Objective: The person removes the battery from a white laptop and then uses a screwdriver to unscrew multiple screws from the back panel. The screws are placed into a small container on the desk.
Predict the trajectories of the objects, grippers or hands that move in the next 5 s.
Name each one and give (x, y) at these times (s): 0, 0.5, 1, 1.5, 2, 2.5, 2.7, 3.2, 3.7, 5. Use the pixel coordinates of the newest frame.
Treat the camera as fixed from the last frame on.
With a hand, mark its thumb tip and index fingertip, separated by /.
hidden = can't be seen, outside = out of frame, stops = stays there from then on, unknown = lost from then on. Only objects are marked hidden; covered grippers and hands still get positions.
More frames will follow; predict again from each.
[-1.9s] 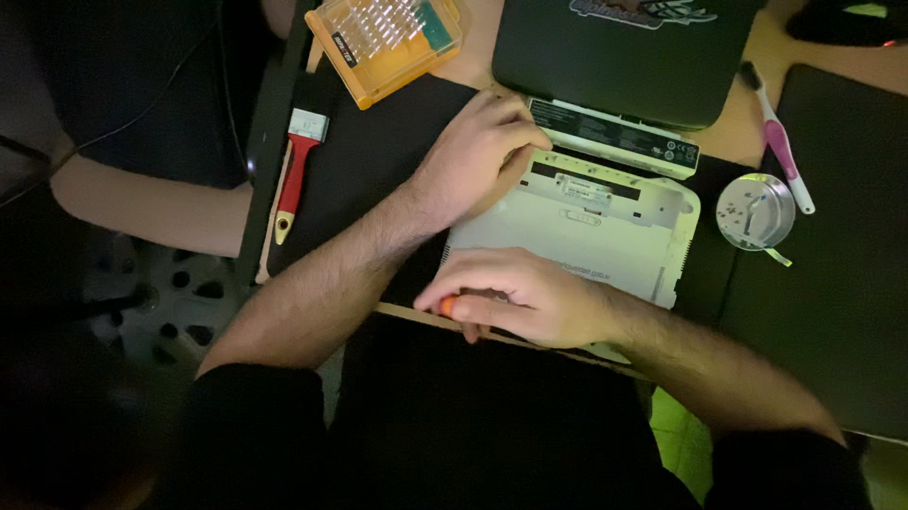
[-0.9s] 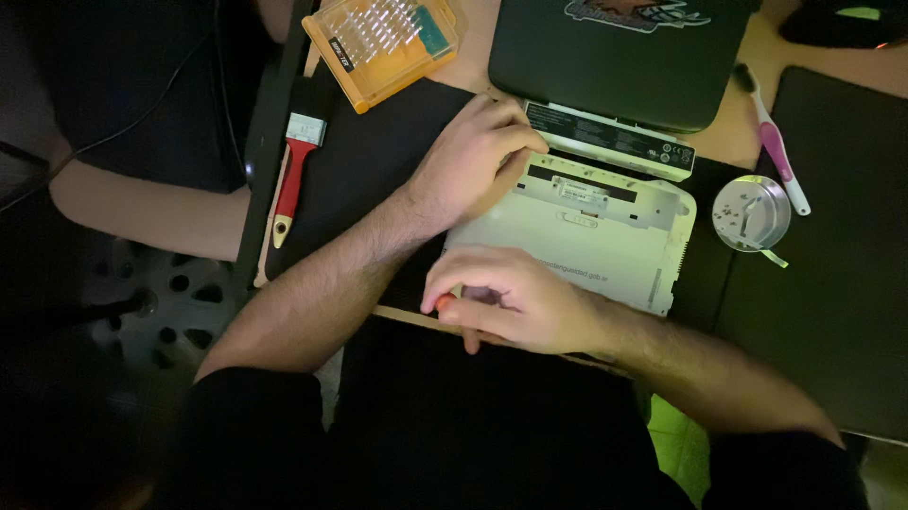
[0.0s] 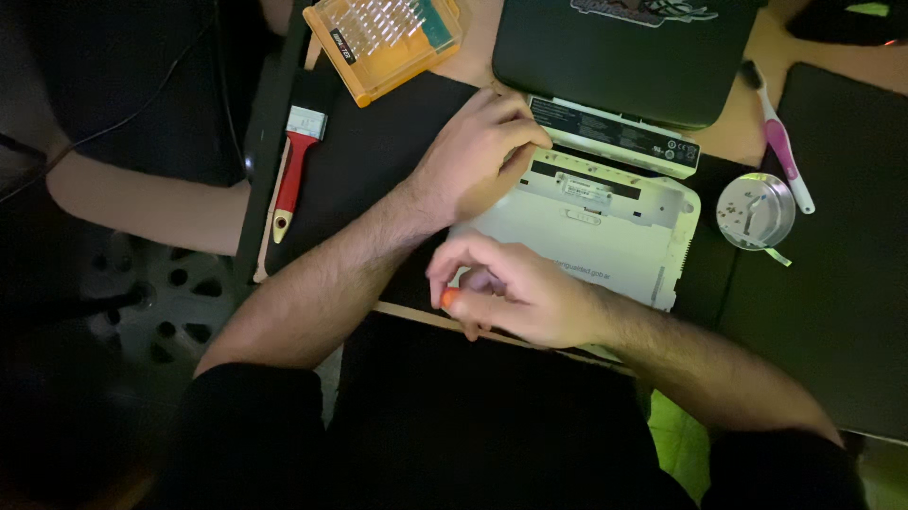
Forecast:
orange-handled screwdriver: (451, 299) (450, 300) (449, 305) (447, 298) (453, 302) (449, 288) (461, 274) (453, 283) (456, 286) (454, 297)
right hand: (448, 301)/(433, 286) (445, 305)/(428, 308) (442, 326)/(432, 300) (450, 293)/(418, 307) (439, 325)/(444, 303) (444, 292)/(427, 301) (462, 272)/(441, 277) (450, 285)/(435, 295) (456, 282)/(437, 295) (443, 322)/(425, 301)

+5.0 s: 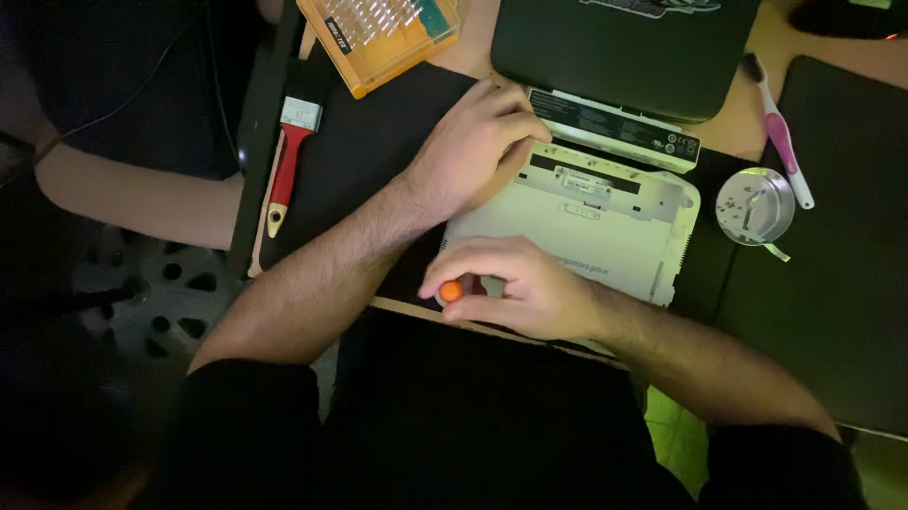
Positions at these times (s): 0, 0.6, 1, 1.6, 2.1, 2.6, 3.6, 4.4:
white laptop: (569, 244) (569, 244) (569, 244) (569, 244) (569, 244) (567, 245) (570, 266) (625, 295)
orange-handled screwdriver: (451, 292) (507, 258) (797, 250) (876, 221) (777, 270) (683, 317) (696, 347) (686, 309)
left hand: (532, 134)/(544, 144) (534, 142)/(547, 140) (538, 139)/(549, 134) (528, 122)/(545, 122) (497, 116)/(533, 114) (485, 147)/(485, 119) (483, 193)/(490, 132) (666, 302)/(670, 134)
right hand: (440, 318)/(422, 296) (512, 255)/(486, 242) (730, 247)/(730, 239) (837, 203)/(828, 200) (731, 253)/(750, 247) (615, 300)/(672, 322) (613, 320)/(680, 341) (592, 337)/(655, 320)

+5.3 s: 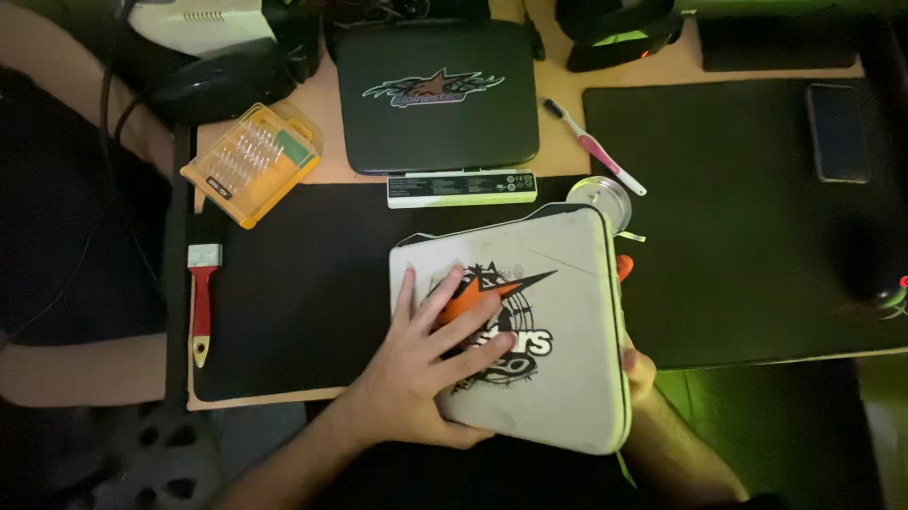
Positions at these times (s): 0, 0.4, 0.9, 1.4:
white laptop: (511, 326) (467, 317) (457, 313) (470, 312)
orange-handled screwdriver: (623, 269) (645, 299) (625, 311) (622, 342)
left hand: (494, 430)/(511, 340) (420, 419)/(443, 332) (386, 423)/(404, 340) (363, 385)/(398, 324)
right hand: (587, 343)/(605, 310) (586, 339)/(623, 324) (561, 341)/(600, 334) (549, 385)/(608, 342)

